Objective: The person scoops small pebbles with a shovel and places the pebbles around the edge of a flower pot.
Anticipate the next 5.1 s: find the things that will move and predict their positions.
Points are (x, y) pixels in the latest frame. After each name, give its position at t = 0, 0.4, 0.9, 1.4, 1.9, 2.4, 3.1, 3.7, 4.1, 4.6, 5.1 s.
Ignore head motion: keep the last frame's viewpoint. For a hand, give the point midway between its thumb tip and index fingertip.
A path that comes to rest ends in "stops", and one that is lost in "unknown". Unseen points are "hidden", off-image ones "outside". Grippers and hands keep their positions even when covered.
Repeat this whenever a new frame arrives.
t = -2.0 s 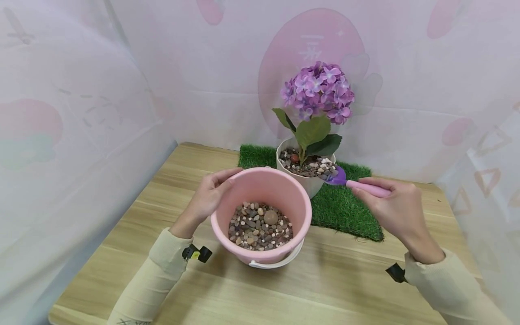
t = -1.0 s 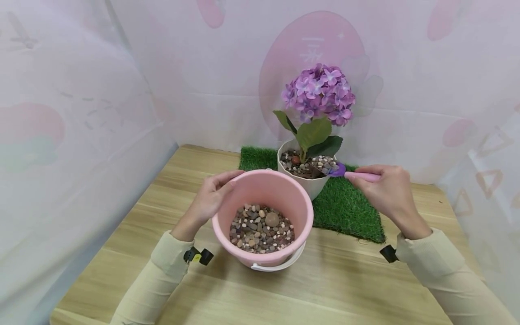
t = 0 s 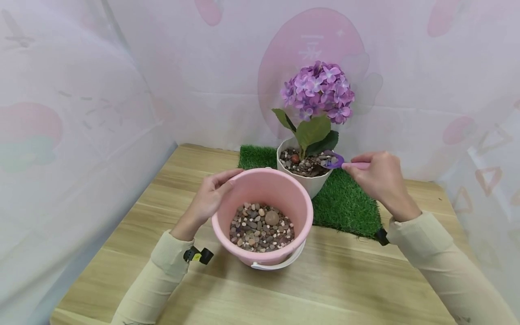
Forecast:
purple shovel with pink handle: (341, 164) (340, 162) (340, 161) (341, 158) (344, 161) (348, 161) (336, 166) (312, 183) (299, 190) (286, 200) (280, 206)
right hand: (338, 165) (336, 163) (335, 163) (338, 161) (341, 164) (345, 164) (335, 171) (310, 186) (296, 193) (283, 201) (284, 208)

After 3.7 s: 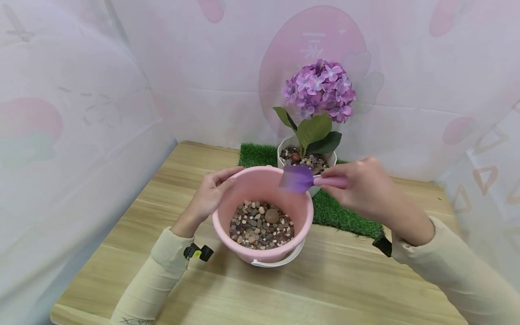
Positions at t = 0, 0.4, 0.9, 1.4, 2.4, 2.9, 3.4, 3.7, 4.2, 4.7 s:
purple shovel with pink handle: (313, 181) (300, 188) (287, 198) (281, 204) (270, 214) (269, 216) (268, 215) (264, 216) (258, 219) (259, 214)
right hand: (311, 185) (297, 191) (284, 199) (284, 206) (262, 211) (269, 211) (268, 213) (263, 214) (250, 216) (256, 214)

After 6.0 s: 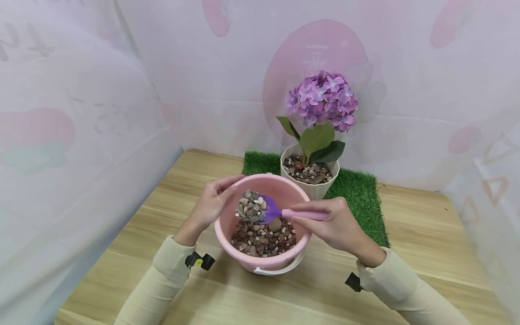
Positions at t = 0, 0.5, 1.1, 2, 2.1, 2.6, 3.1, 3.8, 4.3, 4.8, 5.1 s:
purple shovel with pink handle: (281, 212) (292, 209) (312, 205) (343, 194) (348, 194) (362, 191) (366, 190) (366, 183) (366, 182) (368, 178) (368, 172)
right hand: (283, 217) (297, 213) (316, 209) (349, 199) (353, 199) (364, 196) (367, 194) (366, 186) (365, 184) (366, 179) (366, 174)

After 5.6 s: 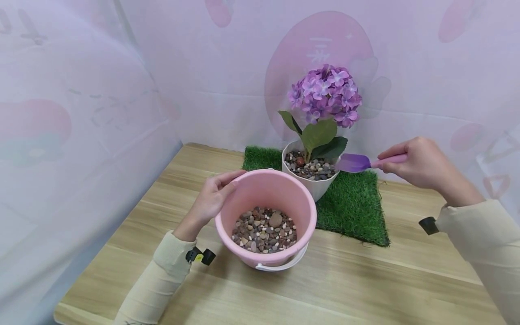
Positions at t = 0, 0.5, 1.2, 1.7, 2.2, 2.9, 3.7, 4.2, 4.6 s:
purple shovel with pink handle: (371, 164) (368, 163) (348, 167) (328, 176) (310, 196) (297, 207) (294, 227) (294, 222) (291, 229)
right hand: (368, 165) (364, 165) (347, 171) (328, 181) (308, 198) (302, 205) (284, 218) (288, 212) (285, 216)

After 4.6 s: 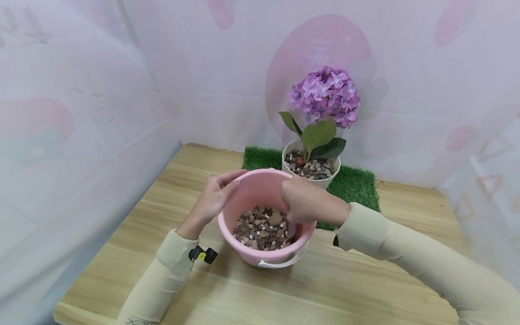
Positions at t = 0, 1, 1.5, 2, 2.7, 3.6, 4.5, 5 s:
purple shovel with pink handle: (292, 227) (277, 232) (266, 223) (262, 215) (275, 207) (307, 199) (346, 185) (350, 186)
right hand: (286, 214) (281, 227) (264, 222) (258, 215) (274, 209) (308, 204) (347, 190) (350, 190)

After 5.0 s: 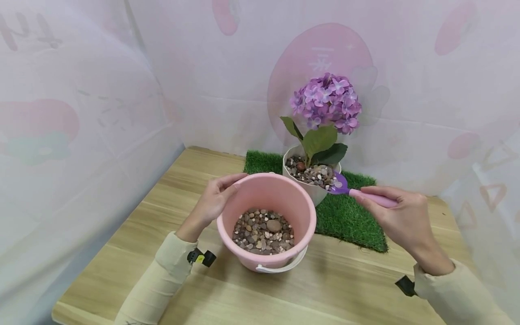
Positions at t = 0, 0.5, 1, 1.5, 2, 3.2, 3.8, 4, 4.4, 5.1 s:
purple shovel with pink handle: (349, 191) (349, 189) (347, 188) (343, 188) (337, 183) (340, 177) (338, 169) (340, 168) (347, 170) (335, 169)
right hand: (349, 195) (348, 193) (345, 190) (341, 189) (334, 185) (335, 179) (332, 169) (333, 168) (340, 170) (330, 173)

